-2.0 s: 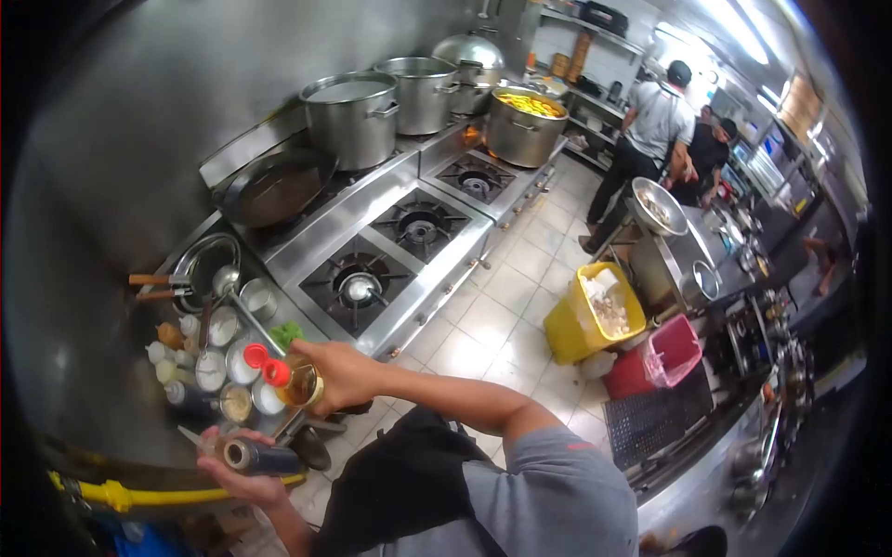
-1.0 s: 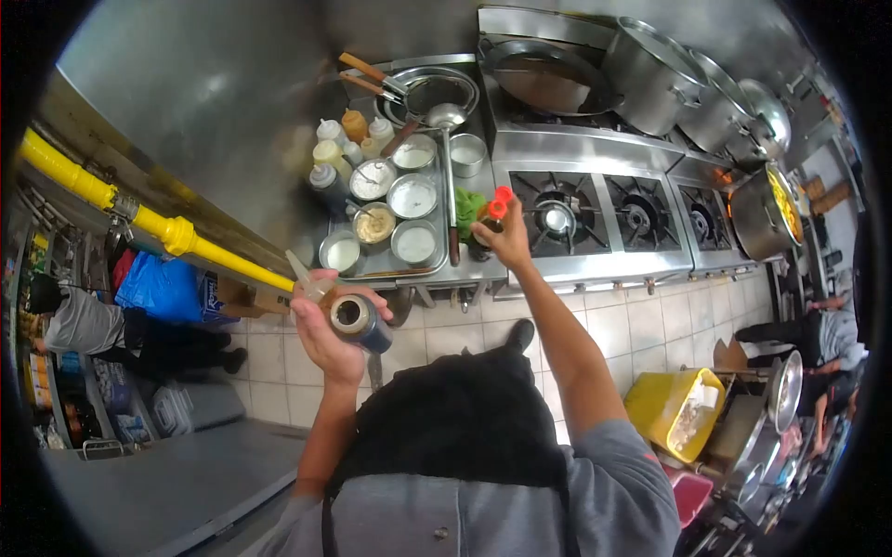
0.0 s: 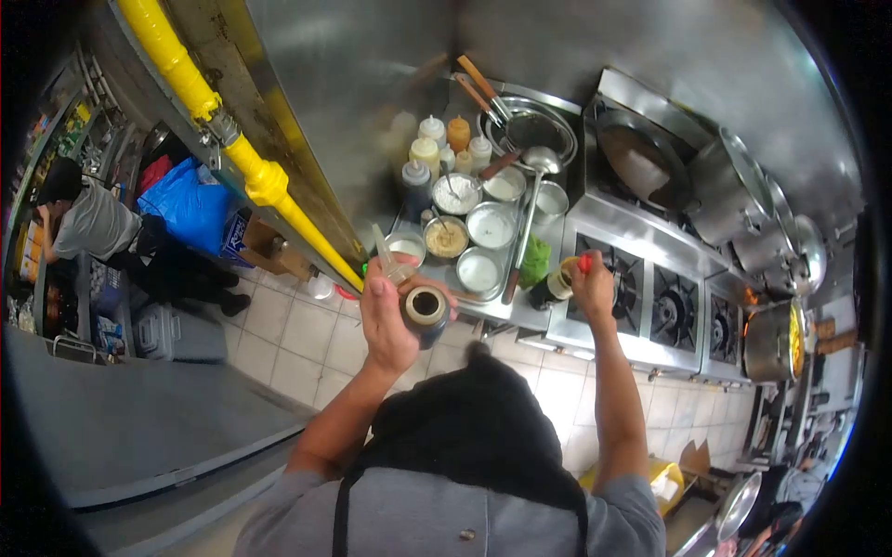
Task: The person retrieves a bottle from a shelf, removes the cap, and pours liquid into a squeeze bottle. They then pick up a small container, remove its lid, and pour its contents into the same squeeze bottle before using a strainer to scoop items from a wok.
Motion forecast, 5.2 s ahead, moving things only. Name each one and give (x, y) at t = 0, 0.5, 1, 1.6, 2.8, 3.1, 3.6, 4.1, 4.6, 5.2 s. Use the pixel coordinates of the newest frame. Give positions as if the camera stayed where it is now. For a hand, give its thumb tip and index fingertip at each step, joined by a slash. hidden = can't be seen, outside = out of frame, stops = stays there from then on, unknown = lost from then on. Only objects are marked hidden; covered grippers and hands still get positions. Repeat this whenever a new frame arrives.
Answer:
red-capped sauce bottle: (559, 283) (531, 86) (448, 106) (446, 115) stops
small squeeze bottle of dark sauce: (425, 313) (433, 198) (413, 170) (450, 150) (608, 487) (619, 506) (626, 502) (623, 493) (625, 494) (620, 506)
translucent nozzle cap: (393, 267) (393, 172) (365, 153) (409, 124) (646, 496) (649, 513) (655, 507) (649, 498) (653, 499) (649, 509)
left hand: (369, 278)/(415, 262) (373, 183)/(407, 170) (343, 165)/(376, 144) (386, 130)/(421, 125) (633, 518)/(657, 475) (632, 535)/(658, 504) (639, 528)/(666, 497) (626, 532)/(674, 482) (629, 523)/(679, 475) (630, 529)/(680, 478)
right hand: (575, 262)/(587, 256) (539, 58)/(551, 51) (449, 86)/(453, 79) (495, 158)/(490, 146) (560, 473)/(595, 450) (583, 494)/(613, 478) (593, 489)/(619, 476) (591, 481)/(623, 463) (595, 479)/(620, 466) (588, 495)/(614, 481)

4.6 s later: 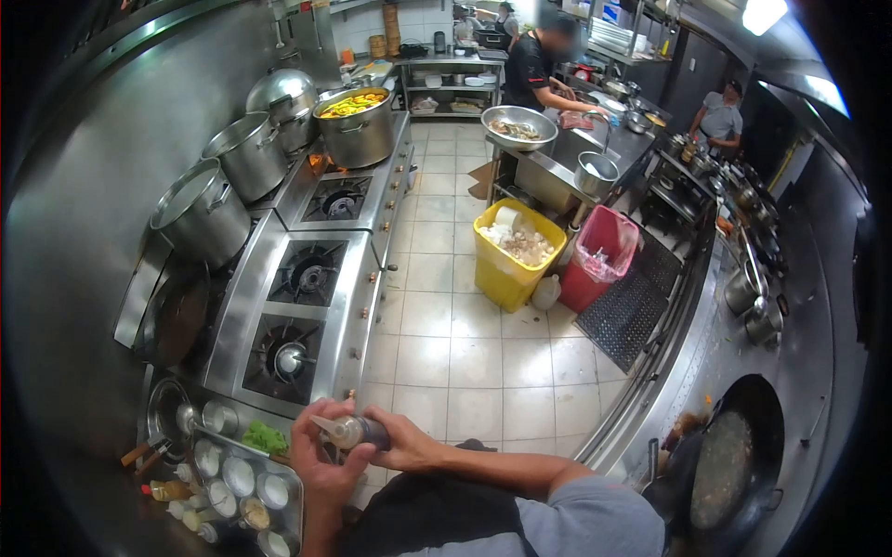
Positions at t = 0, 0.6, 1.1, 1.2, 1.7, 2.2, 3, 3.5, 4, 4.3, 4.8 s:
small squeeze bottle of dark sauce: (368, 436) (386, 434) (390, 428) (388, 427) (384, 426) (387, 427) (399, 454) (424, 470) (434, 466) (433, 469) (389, 454)
translucent nozzle cap: (343, 432) (364, 423) (374, 420) (372, 416) (363, 421) (368, 422) (376, 452) (405, 481) (419, 478) (418, 482) (369, 462)
left hand: (377, 450)/(318, 401) (386, 446)/(334, 384) (387, 439)/(346, 377) (386, 436)/(349, 377) (385, 435)/(340, 375) (386, 431)/(342, 383) (404, 453)/(361, 448) (437, 483)/(383, 472) (450, 482)/(397, 467) (447, 487)/(400, 468) (403, 468)/(349, 451)
right hand: (368, 456)/(359, 425) (386, 460)/(376, 427) (388, 455)/(379, 424) (386, 455)/(379, 424) (380, 452)/(370, 421) (388, 452)/(378, 423) (412, 475)/(386, 459) (447, 486)/(418, 484) (453, 480)/(430, 478) (450, 480)/(424, 480) (410, 476)/(372, 465)

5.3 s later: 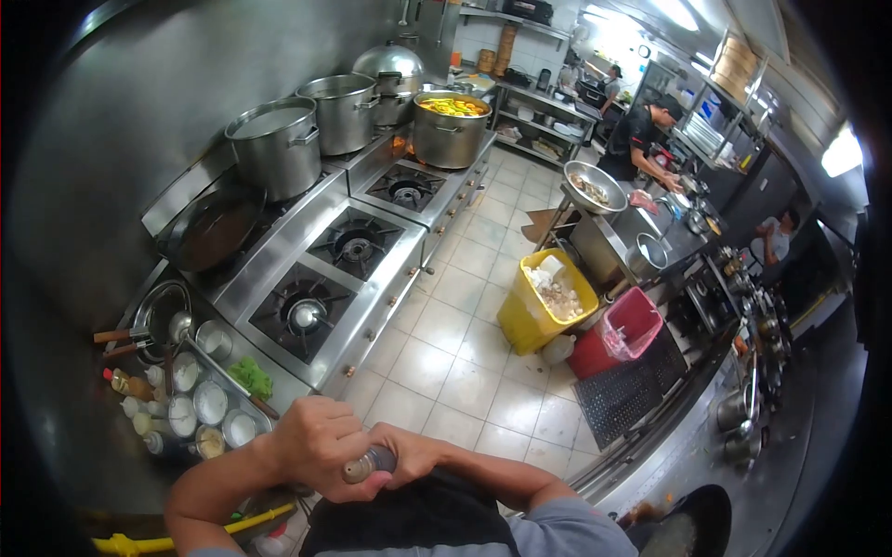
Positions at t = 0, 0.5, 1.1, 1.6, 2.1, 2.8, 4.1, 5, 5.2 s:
small squeeze bottle of dark sauce: (375, 461) (371, 460) (290, 433) (175, 465) (187, 465) hidden hidden hidden hidden
translucent nozzle cap: (357, 468) (352, 464) (272, 433) (164, 464) (180, 463) hidden hidden hidden hidden
left hand: (385, 476)/(341, 455) (379, 474)/(340, 447) (290, 451)/(270, 431) (175, 457)/(165, 463) (189, 459)/(178, 463) (243, 442)/(225, 446) (552, 198)/(553, 193) (629, 215)/(628, 220) (631, 204)/(633, 212)
right hand: (391, 485)/(358, 475) (375, 481)/(347, 469) (310, 461)/(294, 437) (330, 437)/(329, 431) (469, 469)/(471, 471) (496, 390)/(495, 392) (630, 251)/(643, 250) (653, 232)/(649, 235) (641, 207)/(638, 205)

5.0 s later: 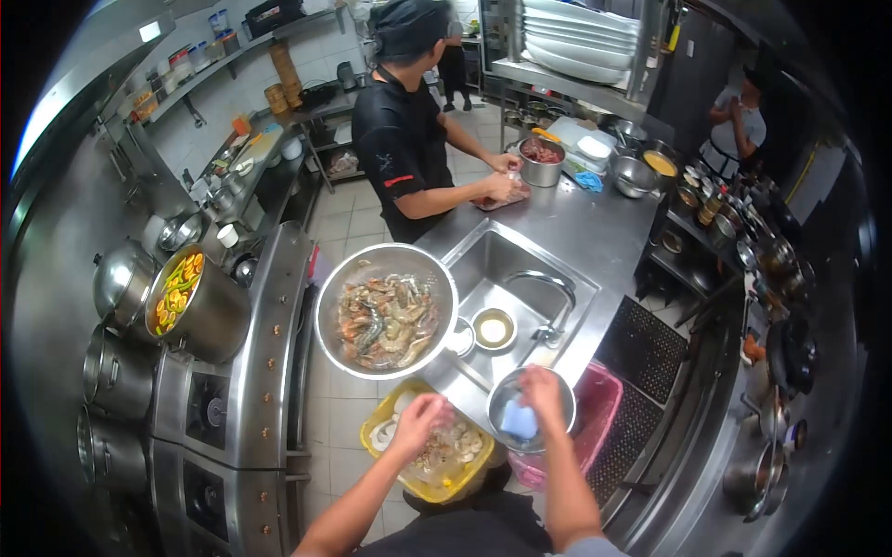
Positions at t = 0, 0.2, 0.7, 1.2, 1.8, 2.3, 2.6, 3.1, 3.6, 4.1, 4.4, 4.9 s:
left hand: (437, 400)/(445, 398) (441, 354)/(462, 350) (453, 319)/(471, 315) (462, 318)/(479, 321) (487, 279)/(498, 281) (485, 280)/(493, 287) (487, 284)/(493, 290) (490, 289)/(496, 292) (489, 288)/(493, 290) (492, 292)/(495, 292) (501, 305)/(501, 303) (440, 384)/(437, 394)
right hand: (523, 371)/(519, 375) (456, 378)/(456, 356) (507, 346)/(499, 339) (532, 326)/(529, 324) (487, 279)/(483, 277) (480, 286)/(488, 298) (481, 298)/(476, 297) (487, 289)/(481, 297) (492, 287)/(492, 297) (484, 291)/(484, 292) (486, 291)/(480, 292) (527, 318)/(528, 319)

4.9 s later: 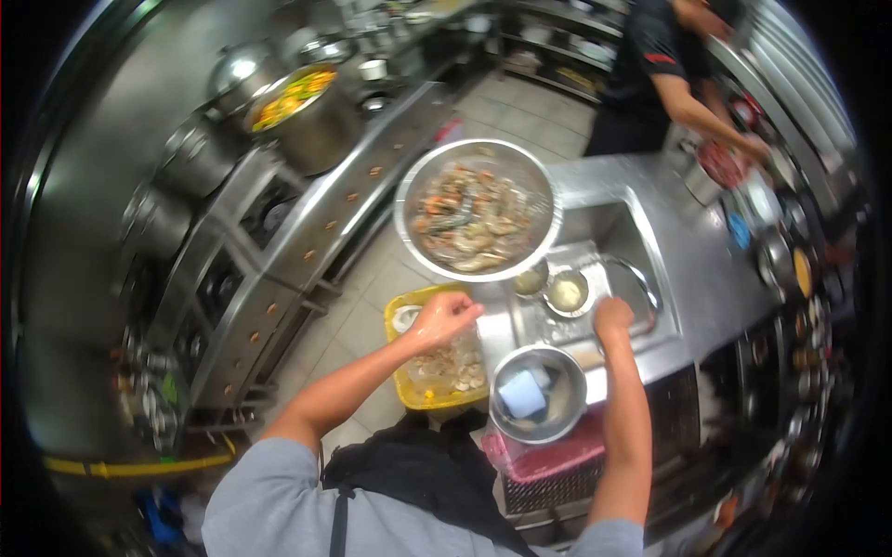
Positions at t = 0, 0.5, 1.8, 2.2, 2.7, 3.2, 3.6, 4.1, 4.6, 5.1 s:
left hand: (479, 311)/(469, 318) (332, 403)/(328, 405) (302, 516)/(306, 518) (253, 474)/(256, 476) (186, 413)/(186, 413) (170, 395)/(169, 388) (170, 390)/(173, 391) (120, 355)/(119, 345) (130, 382)/(129, 376) (140, 385)/(142, 388)
right hand: (602, 308)/(602, 310) (588, 315)/(594, 315) (346, 395)/(353, 396) (298, 378)/(304, 382) (168, 380)/(168, 377) (171, 383)/(171, 382) (208, 388)/(212, 387) (244, 433)/(246, 433) (255, 442)/(258, 444) (200, 394)/(204, 391)

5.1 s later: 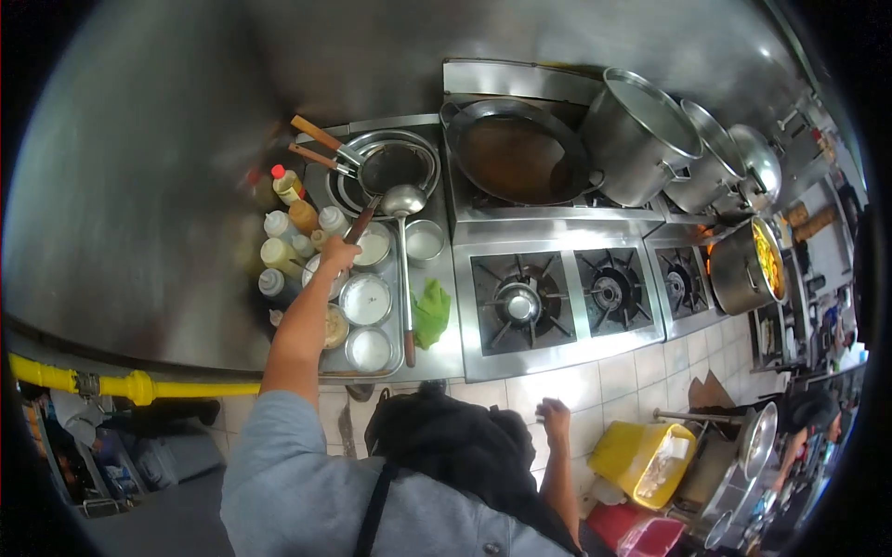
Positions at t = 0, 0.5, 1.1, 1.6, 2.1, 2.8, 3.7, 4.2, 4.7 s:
mesh strainer with dark wooden handle: (386, 181) (352, 168) (503, 108) (568, 139) (535, 157) (493, 152) (535, 148) (496, 151) (544, 141)
left hand: (358, 252)/(350, 253) (348, 267)/(337, 259) (474, 289)/(463, 261) (352, 395)/(351, 399) (346, 448)/(345, 454) (362, 430)/(360, 431) (357, 439)/(355, 442) stops
right hand: (543, 405)/(541, 401) (457, 328)/(455, 321) (467, 247)/(469, 244) (586, 218)/(596, 212) (544, 224)/(547, 231) (517, 213)/(516, 225) (549, 213)/(551, 219) (522, 211)/(522, 221) (573, 216)/(574, 222)

